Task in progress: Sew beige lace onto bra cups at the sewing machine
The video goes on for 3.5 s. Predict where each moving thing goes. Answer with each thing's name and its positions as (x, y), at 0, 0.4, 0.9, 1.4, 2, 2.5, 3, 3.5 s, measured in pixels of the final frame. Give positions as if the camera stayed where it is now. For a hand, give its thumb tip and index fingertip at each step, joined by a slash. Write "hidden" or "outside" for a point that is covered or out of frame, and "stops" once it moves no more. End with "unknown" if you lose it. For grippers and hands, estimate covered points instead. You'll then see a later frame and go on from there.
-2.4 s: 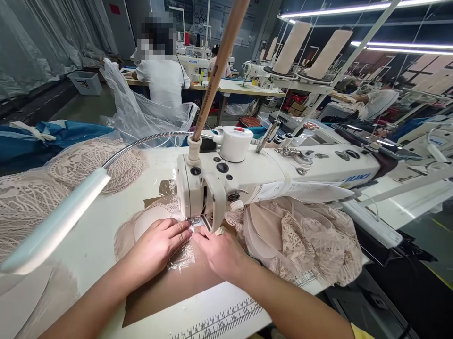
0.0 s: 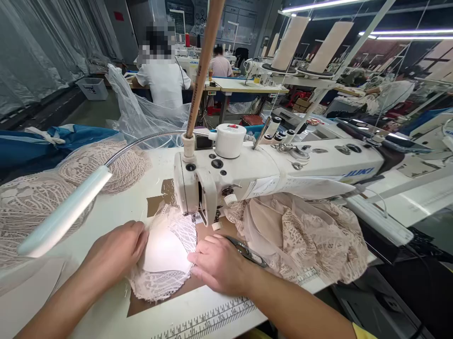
bra cup with beige lace: (164, 252) (166, 255) (168, 253) (167, 248) (167, 237) (166, 229) (165, 231) (164, 226)
left hand: (147, 231)/(135, 249) (172, 242)/(177, 235) (174, 243)/(175, 248) (172, 236)/(172, 241) (170, 228)/(172, 223) (167, 222)/(167, 213) (165, 232)/(164, 224) (140, 266)/(136, 265)
right hand: (192, 270)/(195, 264) (198, 257)/(200, 258) (211, 247)/(201, 245) (209, 243)/(199, 240) (208, 240)/(196, 233) (208, 242)/(196, 238) (204, 235)/(195, 232) (210, 237)/(197, 230)

